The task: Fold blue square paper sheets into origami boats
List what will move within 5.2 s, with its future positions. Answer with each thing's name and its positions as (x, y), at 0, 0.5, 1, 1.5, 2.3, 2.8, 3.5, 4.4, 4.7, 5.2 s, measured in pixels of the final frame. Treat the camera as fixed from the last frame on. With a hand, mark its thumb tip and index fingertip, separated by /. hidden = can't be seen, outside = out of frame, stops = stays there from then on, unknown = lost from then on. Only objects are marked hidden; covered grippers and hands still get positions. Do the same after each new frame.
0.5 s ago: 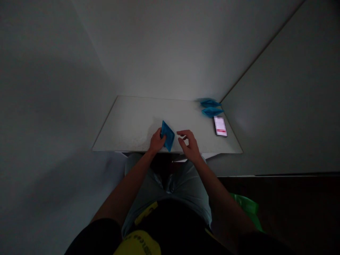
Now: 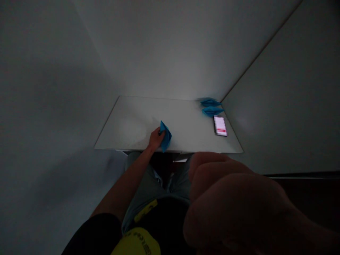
blue origami paper sheet: (166, 136) (168, 137) (170, 139) (171, 138) (165, 133) (169, 128) (169, 131) (172, 138) (173, 138) (174, 135)

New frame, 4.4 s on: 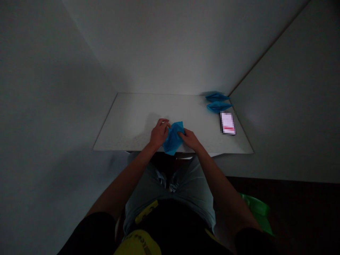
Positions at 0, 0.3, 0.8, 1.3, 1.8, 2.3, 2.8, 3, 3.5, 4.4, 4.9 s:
blue origami paper sheet: (174, 138) (175, 138) (176, 135) (168, 134) (168, 132) (160, 130) (160, 129) (149, 125) (126, 124) stops
blue origami paper sheet: (218, 107) (218, 107) (218, 107) (218, 107) (218, 107) (218, 107) (218, 107) (218, 107) (218, 107) (173, 132) (177, 135)
left hand: (168, 127)/(171, 126) (176, 130)/(175, 126) (165, 116)/(166, 118) (156, 115)/(155, 117) (153, 116)/(153, 118) (140, 117)/(137, 112) (158, 136)/(157, 126) (151, 134)/(146, 125) (135, 126)/(122, 123) (167, 131)/(167, 124) (168, 135)/(172, 127)
right hand: (177, 132)/(177, 134) (177, 135)/(175, 131) (180, 131)/(178, 129) (178, 127)/(178, 127) (181, 120)/(178, 122) (180, 119)/(182, 114) (172, 127)/(172, 118) (183, 125)/(183, 117) (207, 115)/(206, 112) (177, 137)/(175, 139) (173, 127)/(174, 128)

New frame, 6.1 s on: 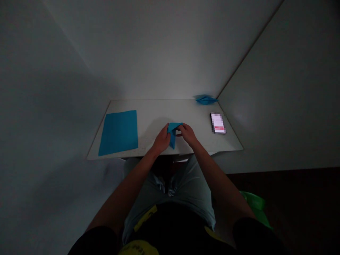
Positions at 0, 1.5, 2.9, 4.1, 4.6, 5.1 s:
blue origami paper sheet: (173, 132) (170, 138) (174, 142) (166, 136) (169, 133) (170, 133)
left hand: (169, 133)/(170, 123) (164, 129)/(164, 126) (173, 133)/(171, 131) (146, 122)/(145, 123) (162, 132)/(161, 124) (168, 141)/(163, 130)
right hand: (176, 125)/(175, 128) (173, 138)/(172, 139) (176, 138)/(174, 135) (182, 129)/(182, 127) (179, 128)/(178, 123) (176, 124)/(178, 116)

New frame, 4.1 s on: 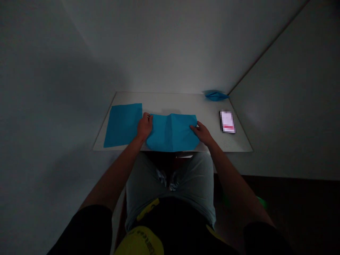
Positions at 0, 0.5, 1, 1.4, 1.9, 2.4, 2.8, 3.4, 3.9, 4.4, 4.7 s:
blue origami paper sheet: (172, 132) (175, 129) (176, 129) (173, 129) (172, 138) (128, 119) (123, 122) (120, 121) stops
blue origami paper sheet: (216, 96) (216, 96) (216, 96) (216, 96) (216, 96) (216, 96) (216, 96) (216, 97) (181, 121) (173, 135) (173, 138)
left hand: (152, 116)/(151, 117) (168, 127)/(167, 119) (174, 137)/(169, 126) (176, 141)/(171, 129) (168, 130)/(163, 124) (114, 122)/(110, 115) (135, 123)/(128, 116) (131, 124)/(127, 116) (157, 122)/(153, 114) (167, 135)/(169, 126) (169, 138)/(172, 129)
right hand: (189, 125)/(188, 123) (185, 124)/(185, 119) (183, 120)/(185, 112) (175, 128)/(176, 119) (184, 126)/(186, 116) (192, 131)/(195, 123) (189, 133)/(191, 126) (206, 103)/(204, 101) (179, 135)/(177, 136) (175, 135)/(175, 133) (172, 131)/(174, 132)

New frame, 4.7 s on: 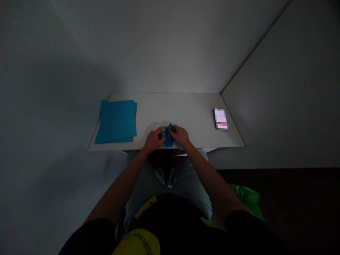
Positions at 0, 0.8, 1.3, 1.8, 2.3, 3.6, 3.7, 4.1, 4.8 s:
blue origami paper sheet: (168, 136) (171, 130) (172, 129) (174, 133) (176, 134) (179, 128) (177, 129) (172, 129) (171, 123)
left hand: (165, 137)/(167, 128) (174, 135)/(172, 124) (174, 132)/(168, 124) (170, 128)/(168, 124) (173, 132)/(173, 127) (166, 125)/(166, 123) (164, 124)/(162, 122) (164, 126)/(164, 123) (155, 122)/(155, 117)
right hand: (167, 129)/(170, 130) (177, 127)/(177, 129) (178, 126)/(178, 126) (178, 127)/(177, 125) (177, 130)/(176, 127) (186, 126)/(185, 123) (186, 126)/(186, 123) (180, 127)/(180, 122) (174, 136)/(176, 129)

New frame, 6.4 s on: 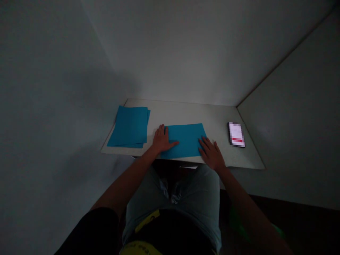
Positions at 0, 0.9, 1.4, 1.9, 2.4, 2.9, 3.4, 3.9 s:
blue origami paper sheet: (184, 140) (145, 126) (141, 132) (145, 130) (169, 138) (177, 143) (178, 142) (182, 143)
left hand: (177, 140)/(167, 127) (128, 130)/(122, 129) (120, 137)/(117, 133) (128, 136)/(127, 134) (159, 152)/(154, 141) (164, 167)/(165, 147) (167, 144)/(165, 136) (176, 143)/(174, 131)
right hand: (199, 149)/(198, 140) outside unknown

